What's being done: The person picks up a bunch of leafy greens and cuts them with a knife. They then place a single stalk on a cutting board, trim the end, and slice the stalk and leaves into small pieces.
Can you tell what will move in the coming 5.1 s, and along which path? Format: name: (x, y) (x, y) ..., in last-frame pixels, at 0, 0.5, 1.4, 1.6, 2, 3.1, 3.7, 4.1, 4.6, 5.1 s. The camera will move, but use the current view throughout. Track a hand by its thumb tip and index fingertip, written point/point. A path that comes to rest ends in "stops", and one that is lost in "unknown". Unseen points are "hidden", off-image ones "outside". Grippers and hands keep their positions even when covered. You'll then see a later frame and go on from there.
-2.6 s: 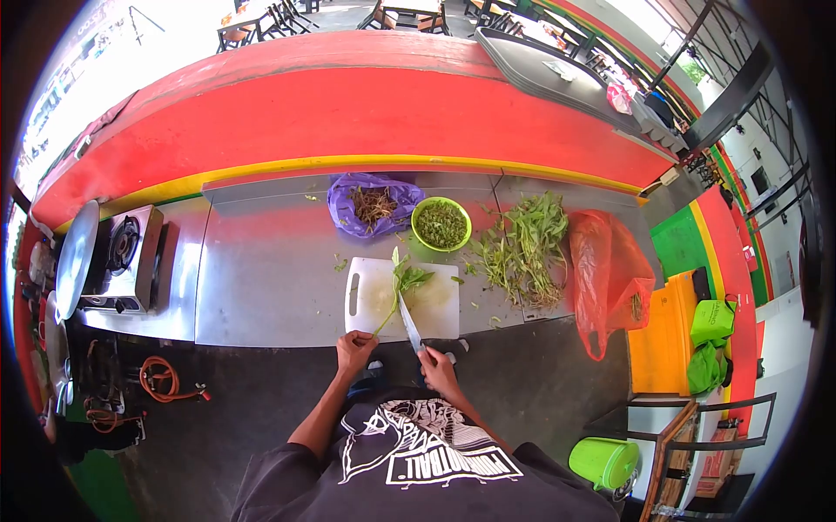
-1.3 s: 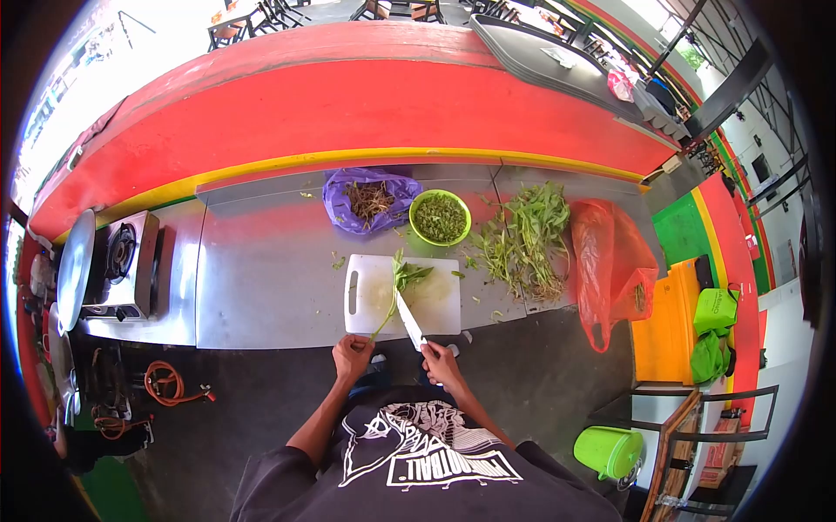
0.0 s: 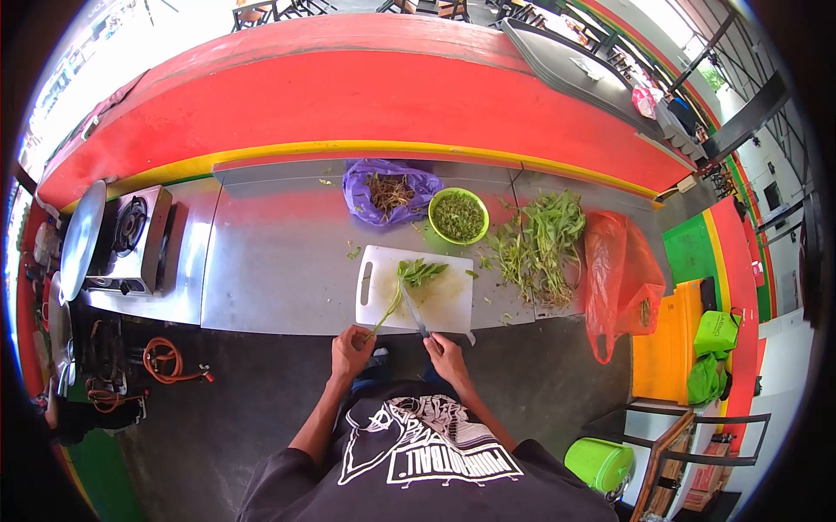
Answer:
kitchen knife: (418, 318) (422, 319) (426, 312) (434, 305) (450, 301) (466, 296) (460, 290) (461, 290) (453, 309) (452, 310)
green vegetable stalk: (393, 304) (391, 305) (394, 309) (387, 307) (393, 302) (430, 270) (444, 266) stops
left hand: (373, 335)/(367, 332) (367, 333)/(363, 329) (362, 339)/(359, 337) (359, 341)/(357, 340) (370, 336)/(369, 336) (433, 278)/(436, 269) (444, 272)/(455, 267) stops
right hand: (426, 336)/(431, 327) (431, 335)/(436, 327) (440, 324)/(445, 321) (446, 331)/(446, 330) (446, 313)/(455, 303) (451, 334)/(455, 314) (452, 337)/(459, 315) (452, 335)/(461, 311) (444, 337)/(457, 309) (451, 342)/(459, 316)

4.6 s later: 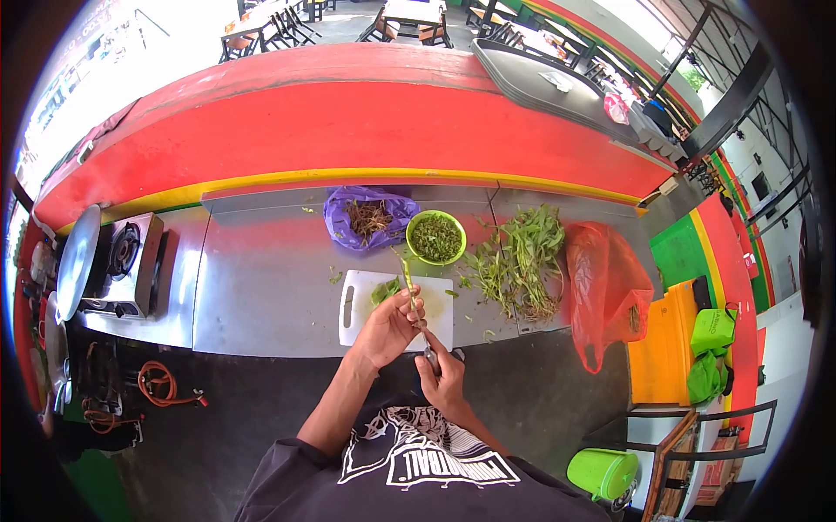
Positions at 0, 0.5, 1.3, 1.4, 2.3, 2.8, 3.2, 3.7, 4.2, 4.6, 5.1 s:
kitchen knife: (423, 326) (423, 327) (422, 326) (422, 325) (420, 314) (421, 311) (418, 311) (408, 314) (408, 314) (414, 312) (416, 321)
left hand: (405, 289)/(416, 286) (407, 290)/(422, 287) (409, 294)/(421, 286) (408, 295)/(420, 287) (401, 289)/(414, 287) (404, 291)/(416, 293) (400, 288)/(410, 285) (390, 281)/(398, 279) (387, 282)/(399, 285) (396, 288)/(409, 290) (399, 295)/(410, 302)

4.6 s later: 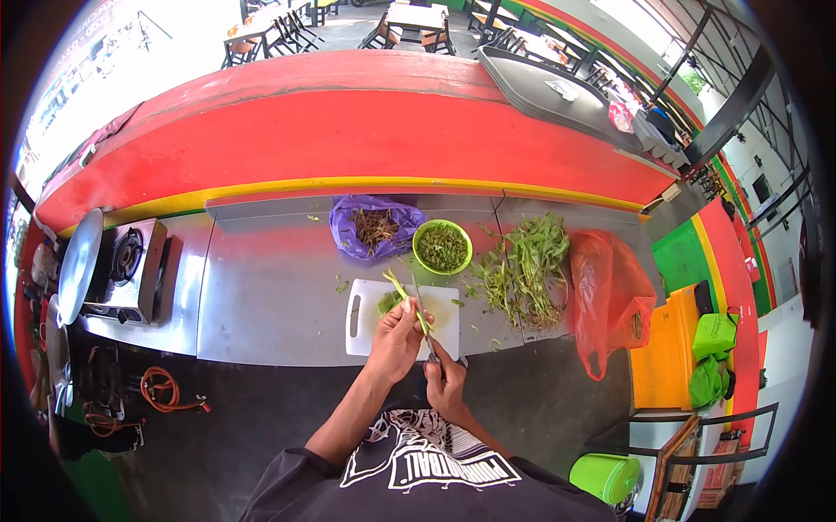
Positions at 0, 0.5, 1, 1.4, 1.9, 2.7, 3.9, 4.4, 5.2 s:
kitchen knife: (423, 324) (425, 333) (432, 336) (419, 331) (411, 335) (408, 332) (409, 338) (405, 337) (401, 330)
green vegetable stalk: (410, 305) (412, 311) (424, 310) (418, 295) (407, 289) (410, 290) (419, 300) (415, 303) (423, 305)
left hand: (406, 301)/(420, 303) (410, 309)/(421, 316) (418, 309)/(438, 304) (415, 320)/(428, 301) (428, 321)/(422, 315) (422, 315)/(418, 319) (414, 319)/(413, 317) (410, 325)/(406, 319) (419, 316)/(417, 314)
right hand: (428, 358)/(432, 334) (429, 367)/(433, 342) (433, 366)/(440, 340) (434, 366)/(449, 337) (436, 369)/(448, 341) (437, 362)/(445, 336) (441, 362)/(446, 336) (439, 360)/(443, 334) (437, 357)/(439, 331)

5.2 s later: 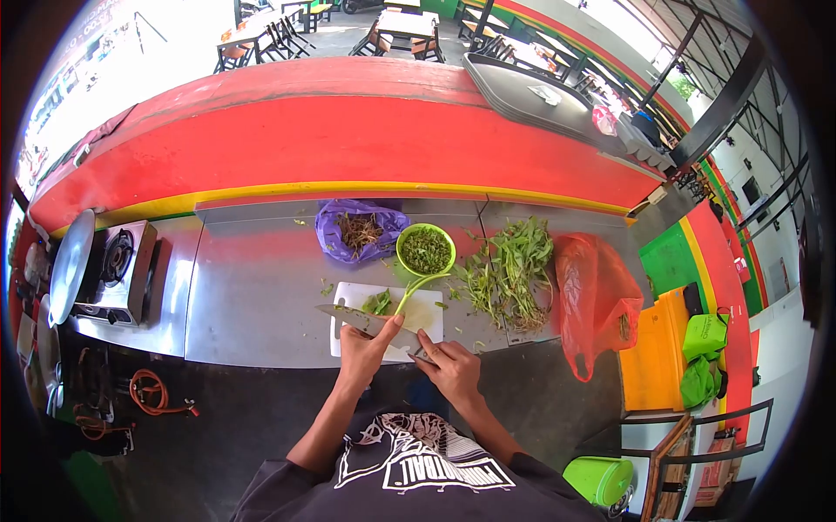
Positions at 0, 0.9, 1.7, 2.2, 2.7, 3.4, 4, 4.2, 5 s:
green vegetable stalk: (402, 303) (409, 312) (397, 306) (389, 307) (387, 309) (390, 317) (390, 319) (389, 319) (382, 321)

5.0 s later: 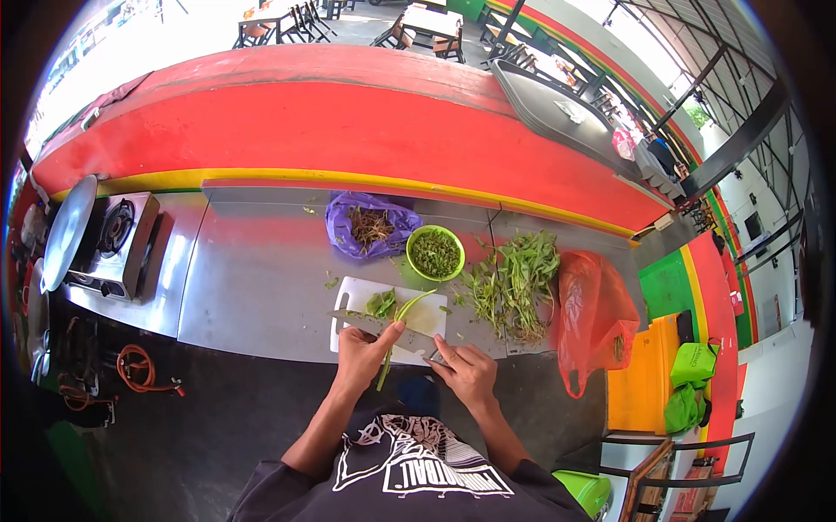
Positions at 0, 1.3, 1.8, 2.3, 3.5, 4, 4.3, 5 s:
kitchen knife: (395, 334) (400, 333) (403, 332) (404, 329) (382, 336) (392, 342) (403, 344) (414, 329)
green vegetable stalk: (395, 325) (405, 327) (410, 325) (410, 321) (387, 336) (395, 339) (403, 341) (423, 329)
left hand: (400, 323)/(396, 322) (411, 319)/(407, 320) (416, 316)/(414, 320) (415, 315)/(414, 325) (396, 327)/(394, 325) (403, 336)/(396, 315) (413, 338)/(403, 309) (430, 328)/(427, 332)
right hand: (433, 357)/(436, 331) (434, 360)/(443, 336) (438, 357)/(447, 334) (433, 355)/(444, 330) (416, 368)/(422, 342) (430, 366)/(435, 340) (440, 364)/(444, 340) (448, 356)/(459, 333)

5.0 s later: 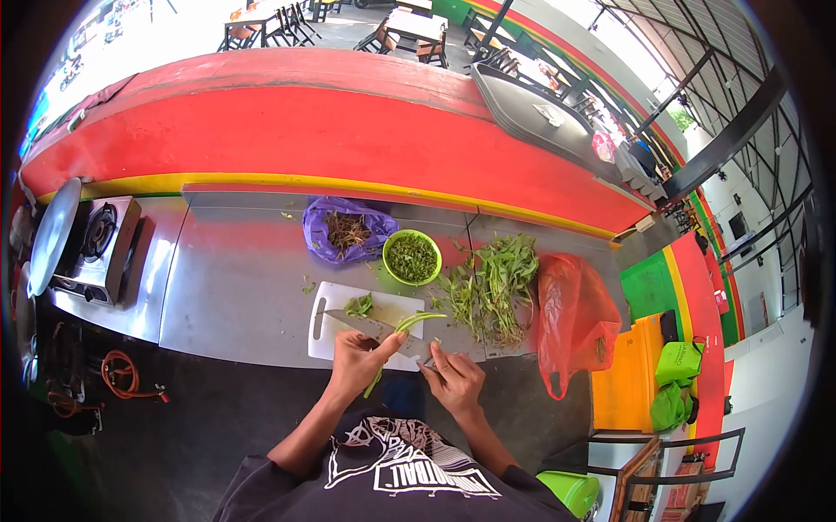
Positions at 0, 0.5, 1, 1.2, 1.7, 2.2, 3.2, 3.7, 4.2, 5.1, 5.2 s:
kitchen knife: (387, 334) (412, 339) (441, 328) (415, 337) (416, 362) (419, 362) (420, 363) (416, 364) (416, 362) stops
green vegetable stalk: (395, 334) (400, 343) (364, 330) (358, 330) (362, 334) (370, 347) (367, 328) (369, 340) stops
left hand: (402, 333)/(399, 337) (406, 342)/(402, 351) (370, 334)/(358, 328) (364, 331)/(351, 328) (362, 339)/(353, 334) (373, 349)/(370, 348) (382, 330)/(386, 322) (383, 348)/(394, 338) (385, 345)/(396, 334) stops
right hand: (423, 361)/(432, 338) (423, 346)/(439, 323) (436, 344)/(434, 337) (415, 360)/(413, 356) (416, 385)/(418, 381) (423, 385)/(426, 377) (431, 393)/(432, 377) (428, 391)/(429, 377) (428, 388)/(429, 375) (426, 385)/(427, 370) (424, 381)/(424, 367)

